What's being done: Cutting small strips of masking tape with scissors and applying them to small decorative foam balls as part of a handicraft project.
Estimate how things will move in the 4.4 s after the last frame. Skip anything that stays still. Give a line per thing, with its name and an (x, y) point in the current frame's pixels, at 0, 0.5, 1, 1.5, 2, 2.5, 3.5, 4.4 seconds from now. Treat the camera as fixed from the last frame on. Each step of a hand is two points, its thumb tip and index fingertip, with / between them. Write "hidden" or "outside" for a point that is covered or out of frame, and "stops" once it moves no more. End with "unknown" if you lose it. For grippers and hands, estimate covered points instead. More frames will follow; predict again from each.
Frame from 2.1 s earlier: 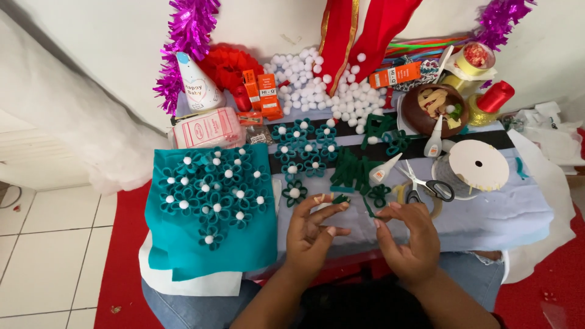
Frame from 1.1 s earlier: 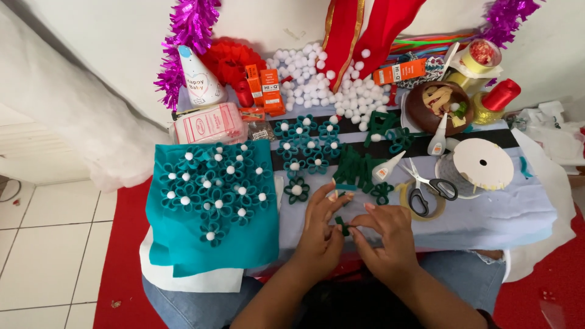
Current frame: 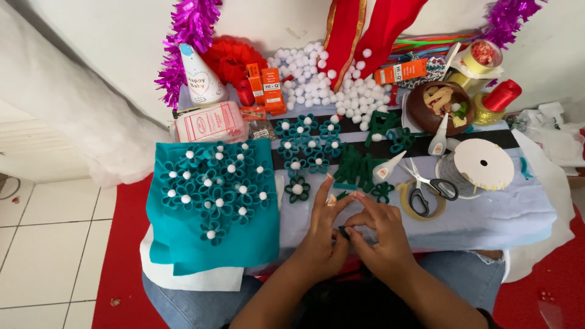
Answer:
small dark green felt strip: (344, 232) (354, 223) (352, 222) (352, 224) (353, 226) (354, 228) stops
left hand: (344, 234)/(336, 192) (357, 236)/(333, 192) (353, 230)/(340, 194) (353, 230)/(344, 196) (354, 235)/(346, 198) (356, 237)/(351, 201) (355, 234)/(354, 199) (352, 235)/(345, 194)
right hand: (350, 234)/(355, 194) (360, 226)/(378, 187) (361, 224)/(376, 185) (356, 230)/(369, 185) (363, 229)/(375, 185) (360, 230)/(371, 189) (382, 218)/(406, 181) (425, 206)/(446, 164)

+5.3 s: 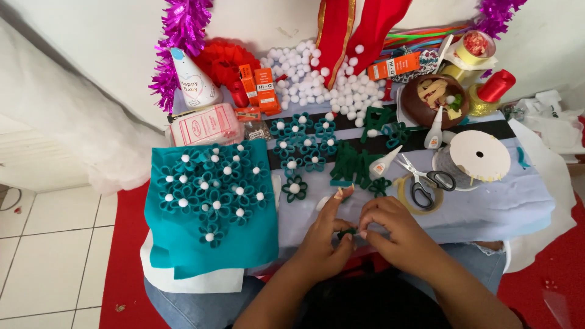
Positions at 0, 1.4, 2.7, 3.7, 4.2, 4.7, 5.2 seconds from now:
left hand: (348, 240)/(342, 193) (352, 237)/(364, 209) (352, 231)/(355, 207) (355, 233)/(344, 201) (358, 234)/(340, 196) (364, 247)/(343, 197) (369, 252)/(351, 198)
right hand: (364, 237)/(364, 236) (360, 235)/(355, 220) (362, 236)/(357, 227) (366, 233)/(363, 232) (368, 230)/(360, 229) (370, 240)/(365, 239) (373, 246)/(371, 243)

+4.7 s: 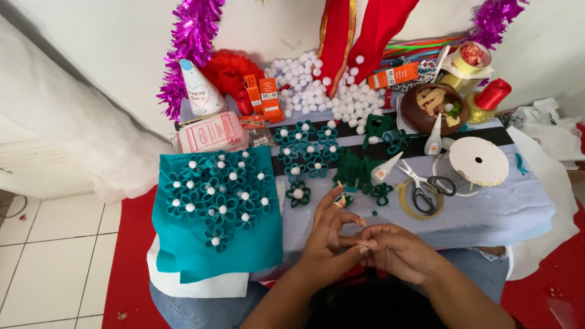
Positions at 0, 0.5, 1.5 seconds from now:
left hand: (365, 250)/(345, 200) (371, 255)/(352, 201) (332, 223)/(321, 199)
right hand: (372, 244)/(366, 243) (374, 250)/(372, 247) (375, 226)/(370, 215)

